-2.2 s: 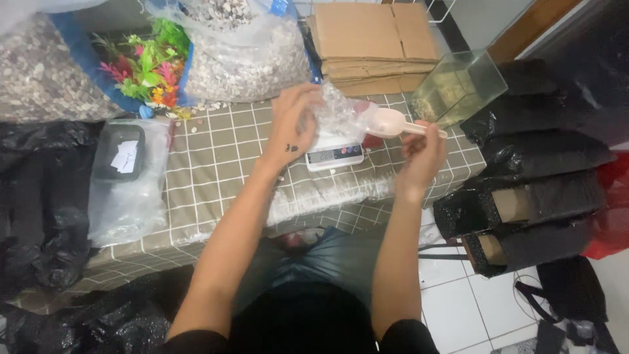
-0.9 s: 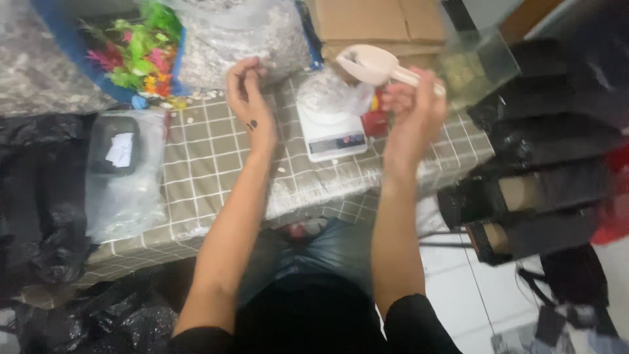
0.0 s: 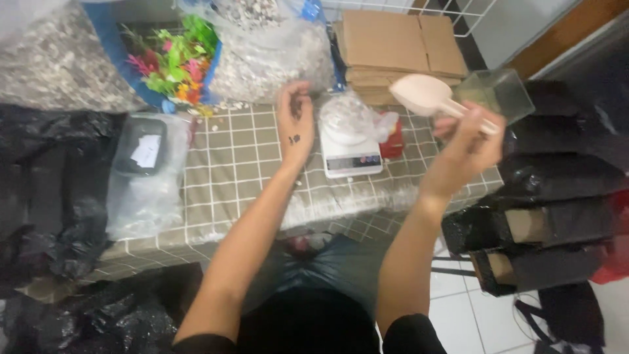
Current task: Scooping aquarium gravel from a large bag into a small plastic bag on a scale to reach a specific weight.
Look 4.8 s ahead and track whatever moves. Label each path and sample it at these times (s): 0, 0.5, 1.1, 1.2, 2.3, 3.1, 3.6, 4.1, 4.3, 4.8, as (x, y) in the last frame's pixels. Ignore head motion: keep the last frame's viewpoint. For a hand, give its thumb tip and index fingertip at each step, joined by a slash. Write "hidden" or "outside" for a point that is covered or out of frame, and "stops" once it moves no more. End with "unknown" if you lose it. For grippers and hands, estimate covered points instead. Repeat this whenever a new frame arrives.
pale pink plastic scoop: (430, 97) (401, 140) (390, 133) (394, 131) (398, 132) (440, 145) (441, 149) (446, 144) (447, 136) (339, 13)
small clear plastic bag of gravel: (351, 118) (363, 118) (361, 120) (360, 119) (365, 123) (371, 127) (362, 98) (357, 115) stops
left hand: (307, 97)/(307, 84) (368, 145)/(385, 119) (332, 122)/(343, 86) (330, 119)/(339, 86) (341, 128)/(353, 101) (358, 160)/(368, 166) (351, 136)/(357, 97) (323, 102)/(338, 110) (303, 98)/(318, 99) (293, 100)/(257, 82)
right hand: (480, 109)/(464, 103) (442, 149)/(424, 144) (421, 137)/(411, 136) (425, 135)/(413, 135) (437, 143)/(424, 138) (493, 160)/(473, 153) (491, 166)/(475, 160) (492, 163)/(478, 156) (494, 157)/(479, 151) (364, 23)/(358, 16)

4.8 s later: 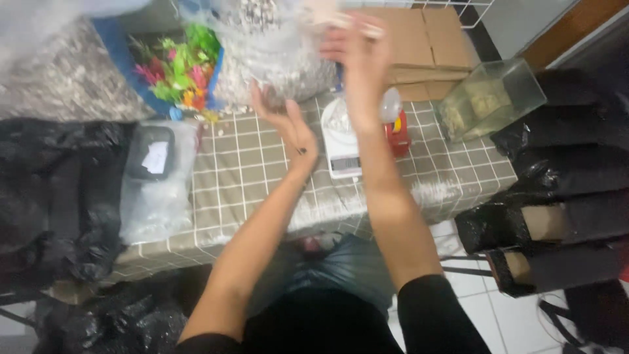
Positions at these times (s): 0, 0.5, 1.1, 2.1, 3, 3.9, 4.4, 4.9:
pale pink plastic scoop: (329, 14) (398, 34) (444, 121) (408, 132) (396, 113) (380, 99) (425, 127) (411, 125)
small clear plastic bag of gravel: (344, 115) (344, 115) (363, 119) (378, 137) (353, 120) (355, 112) (364, 121) (367, 123)
left hand: (288, 103)/(252, 87) (304, 100)/(268, 82) (342, 117)/(350, 114) (397, 102)/(398, 92) (350, 141)/(347, 107) (347, 136)/(330, 110) (329, 124)/(330, 97) (328, 123)/(339, 98)
right hand: (354, 23)/(349, 16) (424, 53)/(425, 39) (494, 109)/(475, 116) (417, 123)/(411, 130) (429, 126)/(423, 117) (414, 101)/(409, 98) (465, 125)/(452, 124) (445, 123)/(434, 121)

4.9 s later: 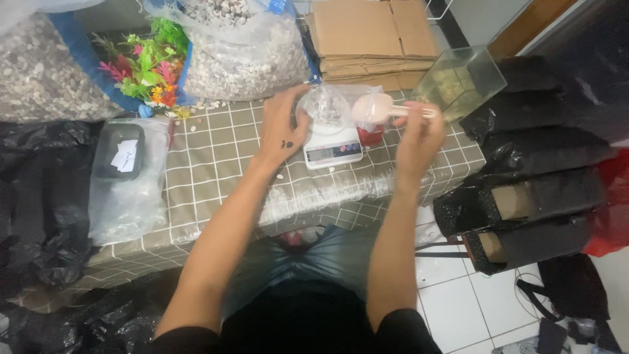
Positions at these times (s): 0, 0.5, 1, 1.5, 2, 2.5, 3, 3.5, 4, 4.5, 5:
pale pink plastic scoop: (380, 109) (352, 106) (403, 114) (418, 106) (349, 88) (273, 20) (343, 57) (416, 90) (419, 95) (427, 124) (377, 120)
small white pebble: (279, 176) (279, 176) (279, 176) (279, 176) (279, 176) (279, 176) (279, 176) (279, 176) (277, 177) (271, 148) (265, 118)
left hand: (301, 111)/(310, 86) (312, 119)/(322, 88) (300, 107)/(309, 83) (260, 87)/(253, 65) (257, 82)/(262, 72) (320, 134)/(310, 131) (312, 129)/(310, 129) (269, 59)/(267, 58) (277, 178)/(276, 165) (259, 132)/(251, 130) (311, 99)/(323, 84)
right hand: (412, 104)/(402, 104) (374, 106)/(369, 108) (444, 119)/(431, 116) (469, 119)/(459, 115) (391, 96)/(381, 91) (282, 33)/(276, 17) (370, 75)/(370, 62) (455, 109)/(447, 100) (460, 111)/(448, 106) (482, 122)/(462, 128) (417, 114)/(403, 117)

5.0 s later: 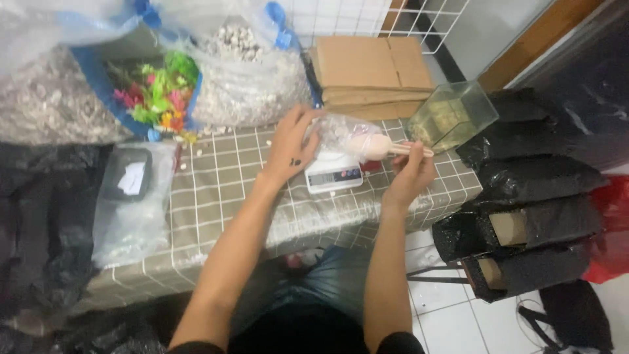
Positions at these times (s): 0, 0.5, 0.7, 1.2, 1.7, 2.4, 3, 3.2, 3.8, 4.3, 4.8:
pale pink plastic scoop: (378, 147) (376, 139) (362, 136) (356, 134) (361, 135) (418, 139) (302, 60) (298, 56) (423, 144) (362, 138) (347, 135)
small clear plastic bag of gravel: (340, 135) (344, 136) (347, 139) (350, 140) (350, 142) (352, 145) (352, 145) (352, 145) (352, 145) (351, 136) (345, 142)
left hand: (316, 127)/(328, 113) (325, 151)/(334, 106) (329, 157)/(335, 109) (325, 155)/(333, 109) (323, 145)/(332, 122) (287, 114)/(263, 83) (264, 114)/(236, 90) (265, 113)/(236, 89) (298, 117)/(299, 99) (316, 132)/(319, 123) (319, 134)/(325, 127)
right hand: (417, 143)/(404, 145) (412, 143)/(399, 143) (388, 138)/(379, 138) (376, 131)/(373, 132) (393, 138)/(384, 136) (469, 148)/(453, 144) (321, 71)/(319, 57) (306, 79)/(302, 62) (477, 143)/(455, 145) (389, 145)/(380, 144) (381, 137)/(373, 142)

